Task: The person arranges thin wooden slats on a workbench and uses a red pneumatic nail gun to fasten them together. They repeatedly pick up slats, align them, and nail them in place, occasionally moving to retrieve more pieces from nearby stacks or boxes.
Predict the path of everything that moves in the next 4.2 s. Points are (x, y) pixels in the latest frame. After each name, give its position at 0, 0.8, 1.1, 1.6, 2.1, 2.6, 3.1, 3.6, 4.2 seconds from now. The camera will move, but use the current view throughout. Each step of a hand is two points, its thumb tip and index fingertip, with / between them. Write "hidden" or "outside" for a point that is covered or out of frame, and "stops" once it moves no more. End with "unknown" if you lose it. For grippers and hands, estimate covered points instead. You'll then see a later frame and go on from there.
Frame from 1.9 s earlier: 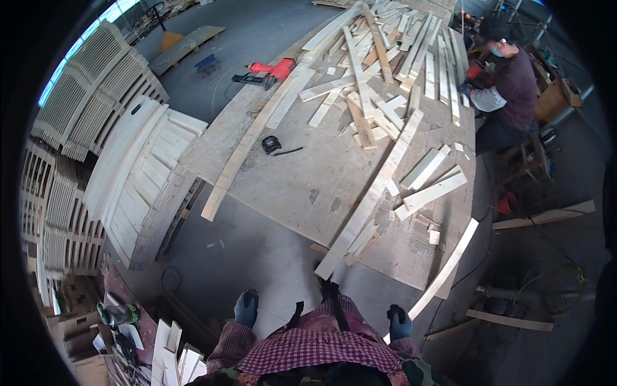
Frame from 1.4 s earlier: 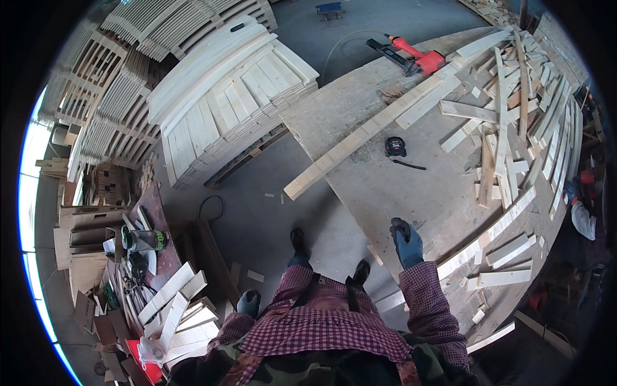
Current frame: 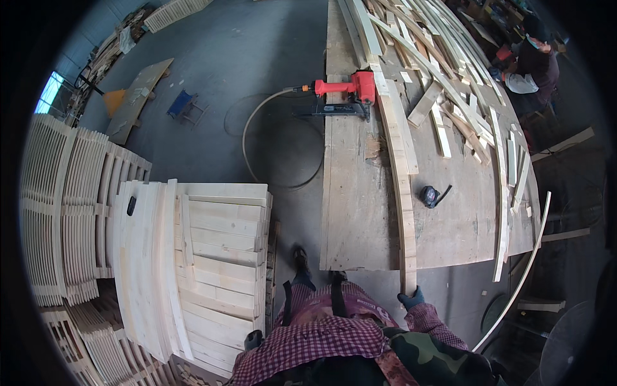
red pneumatic nail gun: (347, 93) (347, 93) (347, 93) (347, 93) (347, 95) (357, 121) (372, 99) (412, 126) (409, 144)
left hand: (258, 331)/(259, 331) (253, 215)/(253, 213) (260, 175)/(258, 167) (263, 122)/(262, 115) (260, 118)/(264, 126) (276, 96)/(278, 101) (295, 58)/(304, 58) (250, 61)/(253, 61) (266, 46)/(268, 48)
right hand: (397, 297)/(409, 289) (394, 303)/(410, 299) (391, 301)/(417, 299) (334, 166)/(349, 160) (336, 101)/(335, 104) (348, 116)/(348, 131) (379, 93)/(369, 99) (412, 107)/(405, 120) (408, 135)/(400, 153)

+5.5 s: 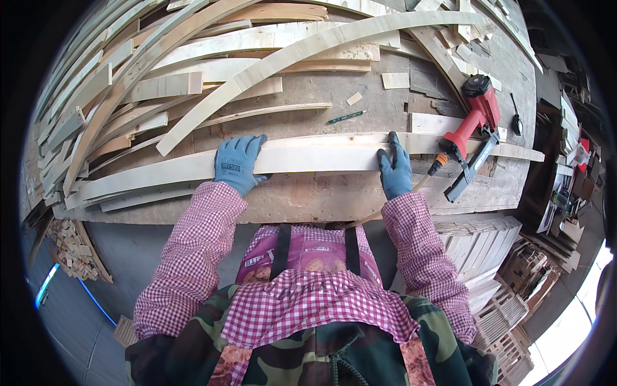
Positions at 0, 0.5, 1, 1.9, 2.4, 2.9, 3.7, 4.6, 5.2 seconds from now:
bundle of thin wooden slats: (236, 161) (239, 158) (239, 159) (241, 163) (236, 161) (235, 163) (207, 178) (207, 198) (231, 194)
left hand: (264, 175)/(262, 136) (267, 172)/(261, 136) (266, 173)/(263, 137) (273, 176)/(268, 133) (272, 173)/(263, 135) (267, 172)/(265, 138) (267, 195)/(248, 171) (274, 223)/(262, 180) (246, 213)/(243, 184)
right hand: (378, 153)/(393, 133) (370, 152)/(396, 133) (363, 151)/(399, 130) (376, 165)/(372, 131) (371, 167)/(367, 128) (372, 162)/(367, 128) (387, 175)/(384, 145) (372, 209)/(371, 179) (365, 201)/(362, 174)

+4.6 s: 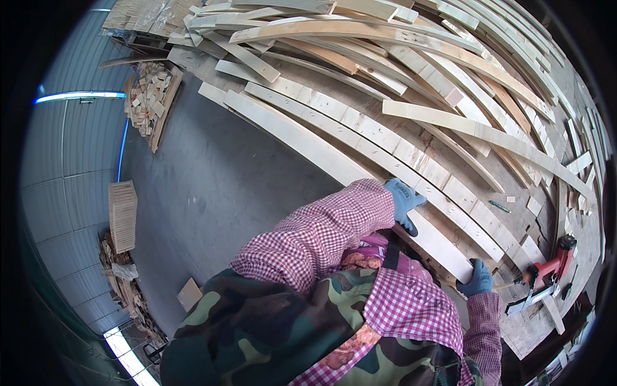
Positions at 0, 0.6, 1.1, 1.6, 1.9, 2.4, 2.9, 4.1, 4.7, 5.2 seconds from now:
bundle of thin wooden slats: (355, 174) (375, 192) (396, 198) (397, 198) (397, 199) (396, 198) (398, 198) (401, 199) (412, 201) (417, 204)
left hand: (411, 238)/(419, 201) (379, 213)/(398, 191) (380, 208)/(404, 188) (383, 210)/(407, 188) (387, 207)/(408, 189) (389, 210)/(413, 187) (389, 212)/(413, 188) (383, 215)/(409, 185) (379, 197)/(412, 178) (387, 207)/(411, 183)
right hand: (458, 284)/(472, 262) (458, 275)/(470, 254) (473, 265)/(482, 263) (475, 260)/(482, 258) (475, 261)/(481, 260) (475, 261)/(481, 261) (475, 262)/(484, 263) (463, 243)/(493, 214) (467, 257)/(477, 261) (463, 258)/(473, 259)

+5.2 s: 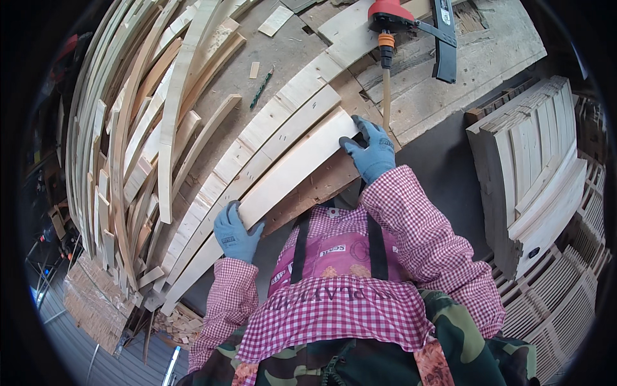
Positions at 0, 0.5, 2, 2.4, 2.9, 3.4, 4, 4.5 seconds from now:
bundle of thin wooden slats: (249, 210) (258, 204) (252, 220) (239, 233) (245, 243) (245, 241) (244, 242) (240, 241)
left hand: (261, 225)/(236, 202) (269, 225)/(246, 202) (289, 211)/(260, 190) (297, 205)/(269, 185) (291, 222)/(261, 196) (260, 246)/(244, 220) (256, 252)/(238, 225) (251, 251)/(231, 225)
right hand: (342, 142)/(354, 120) (342, 152)/(351, 129) (361, 141)/(367, 122) (344, 157)/(313, 129) (368, 163)/(337, 139) (376, 166)/(342, 141) (370, 171)/(336, 147) (363, 169)/(329, 142)

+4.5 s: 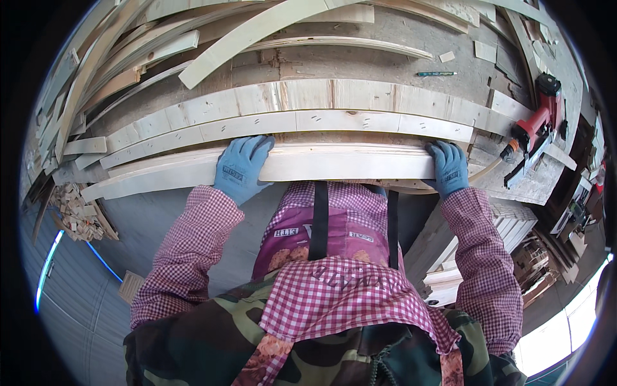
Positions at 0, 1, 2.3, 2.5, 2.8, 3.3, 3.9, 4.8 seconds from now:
bundle of thin wooden slats: (262, 162) (258, 194) (189, 161) (189, 166) (247, 146) (296, 151) (303, 144) (309, 154)
thin wooden slat with a knot: hidden (278, 145) (239, 141) (244, 146) (250, 158) (310, 167) (307, 159) (293, 155)
left hand: (267, 180)/(269, 139) (276, 199)/(274, 172) (290, 149)/(296, 129) (290, 152)/(297, 132) (290, 155)/(299, 135) (273, 146)/(276, 137) (270, 163)/(270, 133) (287, 209)/(265, 165)
right hand: (425, 177)/(428, 143) (411, 192)/(423, 156) (425, 176)/(435, 146) (419, 177)/(427, 148) (419, 188)/(431, 161) (389, 190)/(394, 156) (378, 179)/(377, 143) (375, 175)/(371, 141)

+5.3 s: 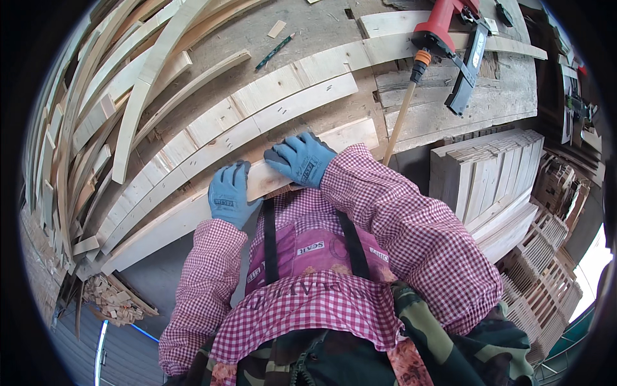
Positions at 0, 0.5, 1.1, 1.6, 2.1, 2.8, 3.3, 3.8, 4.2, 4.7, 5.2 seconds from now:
bundle of thin wooden slats: (241, 185) (248, 186) (247, 187) (246, 187) (243, 193) (226, 211) (222, 198) (244, 189) (248, 189) (246, 190) (216, 208)
left hand: (259, 192)/(246, 163) (258, 189)/(244, 165) (270, 188)/(247, 167) (271, 188)/(246, 169) (268, 194)/(242, 174) (240, 225)/(215, 204) (219, 214)/(206, 189) (226, 217)/(211, 190) (230, 212)/(216, 181) (235, 213)/(221, 186) (244, 211)/(233, 185)
right hand: (290, 184)/(268, 157) (348, 135)/(376, 112) (350, 142)/(372, 128) (345, 147)/(370, 128) (347, 153)/(365, 122) (356, 163)/(358, 136) (358, 156)/(353, 130) (353, 154)/(362, 122) (357, 146)/(365, 115) (358, 153)/(356, 120) (353, 159)/(344, 124)

